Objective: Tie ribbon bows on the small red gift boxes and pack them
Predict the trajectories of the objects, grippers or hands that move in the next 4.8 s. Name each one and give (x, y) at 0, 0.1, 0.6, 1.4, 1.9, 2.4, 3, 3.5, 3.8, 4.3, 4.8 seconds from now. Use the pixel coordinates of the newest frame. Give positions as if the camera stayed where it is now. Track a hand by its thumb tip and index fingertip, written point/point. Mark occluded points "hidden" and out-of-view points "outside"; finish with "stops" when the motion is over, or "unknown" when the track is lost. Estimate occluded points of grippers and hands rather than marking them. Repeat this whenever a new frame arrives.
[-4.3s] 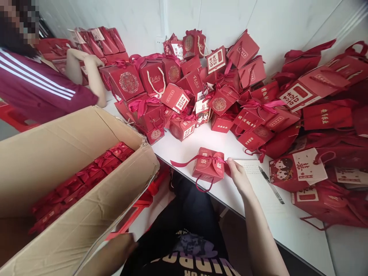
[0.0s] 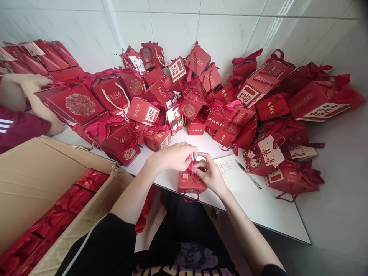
left hand: (188, 159)/(195, 161) (190, 159)/(196, 158) (193, 160)/(194, 160) (190, 169)/(190, 169) (190, 165)/(191, 167) (192, 165)/(192, 169) (191, 165)/(190, 169) (186, 166)/(186, 170) (181, 177)/(181, 180) (184, 182)/(183, 186) (188, 175)/(186, 181)
right hand: (193, 168)/(195, 156) (193, 168)/(196, 154) (194, 167)/(199, 153) (197, 168)/(195, 160) (198, 168)/(195, 163) (198, 166)/(194, 167) (197, 175)/(196, 174) (206, 177)/(201, 177) (213, 182)/(205, 180) (202, 181)/(210, 193) (202, 175)/(207, 187)

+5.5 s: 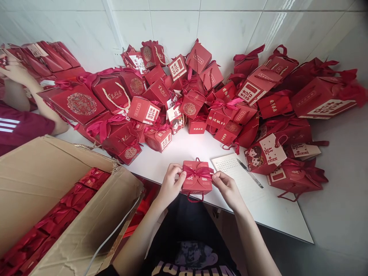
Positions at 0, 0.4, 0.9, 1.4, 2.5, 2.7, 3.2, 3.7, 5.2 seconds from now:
left hand: (185, 172)/(183, 178) (188, 172)/(187, 169) (195, 174)/(196, 173) (195, 173)/(196, 175) (196, 173)/(198, 173) (196, 173)/(201, 168) (195, 172)/(198, 167) (195, 172)/(197, 165) (184, 173)/(177, 181)
right hand: (212, 175)/(214, 183) (214, 158)/(213, 162) (188, 167)/(181, 165) (187, 162)/(186, 164) (210, 165)/(215, 173) (204, 156)/(208, 158) (201, 177)/(207, 174) (206, 173)/(210, 181) (210, 171)/(215, 180)

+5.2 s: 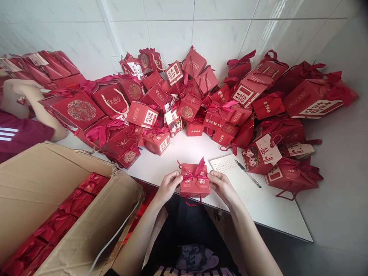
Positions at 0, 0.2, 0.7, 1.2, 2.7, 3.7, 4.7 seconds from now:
left hand: (183, 176)/(176, 184) (180, 174)/(176, 181) (193, 178)/(195, 176) (193, 178)/(195, 173) (192, 176)/(196, 175) (191, 176)/(194, 177) (184, 170)/(178, 181)
right hand: (208, 173)/(213, 181) (209, 164)/(210, 167) (183, 167)/(176, 164) (185, 163)/(178, 156) (205, 160)/(213, 171) (195, 153)/(201, 157) (204, 181)/(212, 194)

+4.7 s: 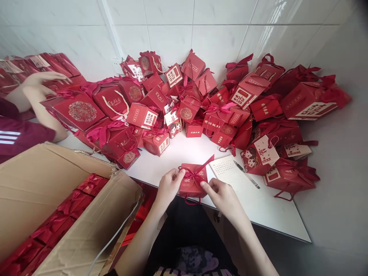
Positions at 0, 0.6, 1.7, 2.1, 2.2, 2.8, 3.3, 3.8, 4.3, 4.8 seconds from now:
left hand: (183, 170)/(178, 182) (182, 173)/(183, 178) (182, 167)/(187, 164) (184, 164)/(185, 164) (184, 173)/(185, 172) (188, 173)/(189, 175) stops
right hand: (203, 182)/(211, 195) (207, 176)/(212, 182) (202, 182)/(206, 184) (191, 192)/(194, 194) (192, 192)/(195, 195) (190, 197)/(191, 200) (190, 201)/(193, 205) (188, 207)/(189, 206) (207, 180)/(208, 184) (209, 203)/(201, 200)

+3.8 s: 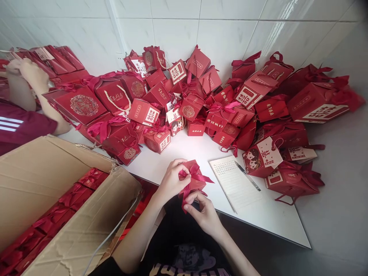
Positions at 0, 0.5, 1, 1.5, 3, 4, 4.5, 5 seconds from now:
left hand: (187, 175)/(189, 176) (188, 176)/(189, 176) (189, 174)/(190, 174) (181, 161)/(179, 165) (180, 167)/(176, 177) (187, 177)/(189, 177) stops
right hand: (186, 206)/(188, 205) (207, 180)/(208, 184) (208, 203)/(200, 200) (198, 159)/(205, 171) (186, 192)/(178, 183) (194, 197)/(187, 202) (215, 190)/(208, 192) (203, 188)/(209, 200)

